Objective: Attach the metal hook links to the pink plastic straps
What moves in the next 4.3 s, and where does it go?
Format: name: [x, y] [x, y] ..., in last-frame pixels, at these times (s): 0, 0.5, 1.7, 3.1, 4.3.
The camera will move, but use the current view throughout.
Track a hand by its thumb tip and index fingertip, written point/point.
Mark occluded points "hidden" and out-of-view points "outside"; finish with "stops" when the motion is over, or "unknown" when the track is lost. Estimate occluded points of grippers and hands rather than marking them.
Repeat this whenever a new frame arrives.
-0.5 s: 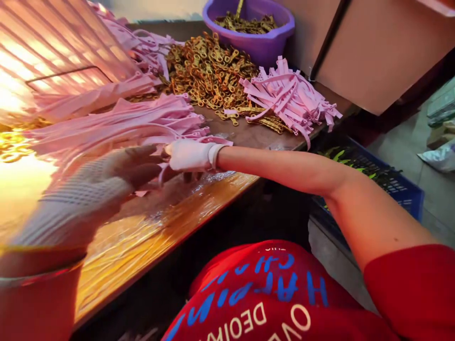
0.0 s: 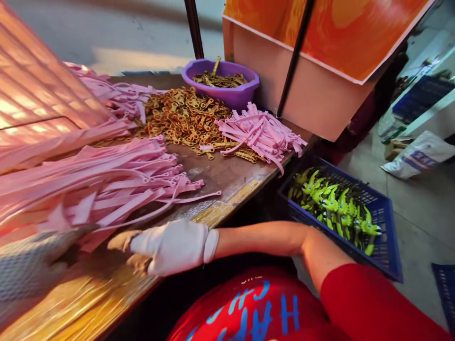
bundle of pink plastic straps: hidden hidden [87, 191] [101, 208] [82, 191]

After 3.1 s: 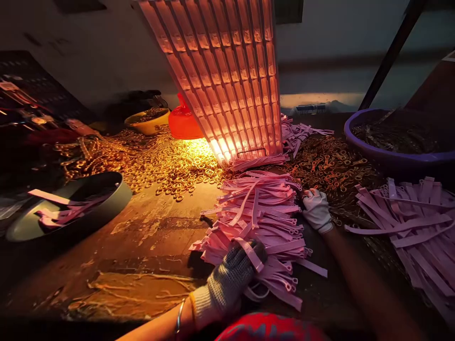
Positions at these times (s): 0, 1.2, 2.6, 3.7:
bundle of pink plastic straps: [252, 223] [260, 214] [261, 215] [263, 213]
left hand: [249, 271]/[265, 256] [250, 188]/[260, 180] [256, 206]/[254, 188] [266, 247]/[275, 236]

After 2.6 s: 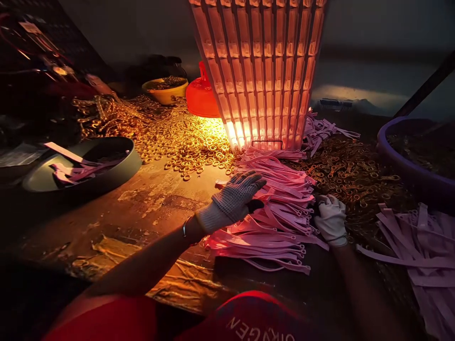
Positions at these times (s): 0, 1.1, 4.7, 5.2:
bundle of pink plastic straps: [267, 213] [265, 212] [263, 203] [263, 203]
left hand: [266, 206]/[267, 186] [269, 250]/[280, 241] unknown
right hand: [320, 215]/[316, 205] [320, 214]/[315, 206] [314, 218]/[312, 204] [337, 196]/[334, 193]

